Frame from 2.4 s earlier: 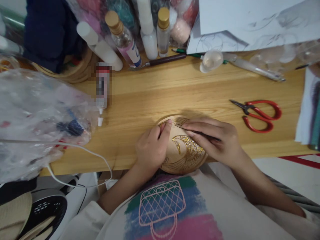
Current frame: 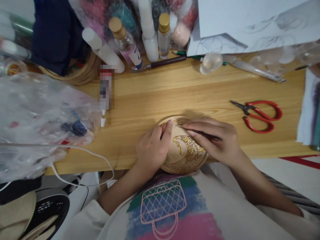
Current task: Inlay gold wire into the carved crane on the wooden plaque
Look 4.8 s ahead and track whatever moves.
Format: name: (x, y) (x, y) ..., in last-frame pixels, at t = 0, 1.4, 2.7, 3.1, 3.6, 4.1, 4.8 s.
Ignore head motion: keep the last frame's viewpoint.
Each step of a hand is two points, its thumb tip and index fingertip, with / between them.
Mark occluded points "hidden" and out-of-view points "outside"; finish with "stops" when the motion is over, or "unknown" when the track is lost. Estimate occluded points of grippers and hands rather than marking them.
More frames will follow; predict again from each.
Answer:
black tweezers: (200, 133) (199, 133) (201, 133) (207, 135) (196, 141) (187, 134) (186, 135)
right hand: (191, 132)/(182, 129) (190, 133)/(181, 129) (191, 133)/(183, 128) (198, 137)/(192, 128) (193, 141)/(189, 129) (188, 137)/(181, 124) (186, 138)/(179, 125)

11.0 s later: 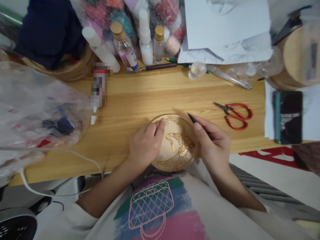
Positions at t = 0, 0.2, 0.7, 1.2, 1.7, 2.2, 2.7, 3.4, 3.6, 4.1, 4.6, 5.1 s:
black tweezers: (199, 127) (209, 117) (209, 115) (211, 116) (211, 116) (211, 116) (211, 116) hidden hidden hidden hidden hidden
red-handled scissors: (234, 113) (234, 113) (234, 113) (234, 113) (233, 112) (234, 101) (255, 96) (201, 120) (195, 121) (190, 120) (189, 121) (188, 122)
right hand: (194, 124)/(191, 115) (207, 116)/(202, 107) (207, 115)/(205, 111) (217, 119)/(220, 111) (233, 118)/(236, 112) (228, 114)/(242, 109) (258, 118)/(256, 93) (217, 119)/(197, 122) (201, 122)/(189, 125) (192, 121)/(185, 125) (190, 123)/(184, 127) (181, 118)/(176, 123)

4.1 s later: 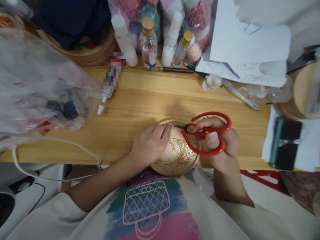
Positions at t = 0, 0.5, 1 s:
right hand: (205, 133)/(195, 135) (204, 135)/(194, 137) (193, 128)/(186, 131)

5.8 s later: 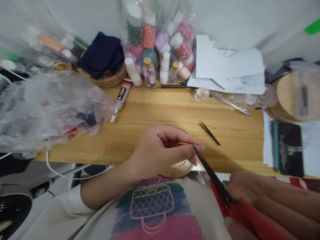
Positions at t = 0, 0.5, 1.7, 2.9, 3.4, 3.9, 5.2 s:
red-handled scissors: hidden (278, 159) (230, 127) (235, 129) stops
B-7000 glue tube: (122, 96) (122, 96) (122, 96) (119, 103) (154, 111) (188, 96) (202, 115)
small white glue cap: (113, 118) (113, 118) (113, 118) (112, 120) (165, 136) (158, 120) (151, 119)
thin gold wire: (183, 143) (164, 125) (146, 139) hidden (132, 170) (136, 157) (146, 148)
left hand: (202, 148)/(202, 149) (187, 123)/(180, 125) (171, 108)/(171, 111) (129, 125)/(139, 125) (141, 129)/(149, 125) (143, 117)/(151, 114) (152, 117)/(158, 112)

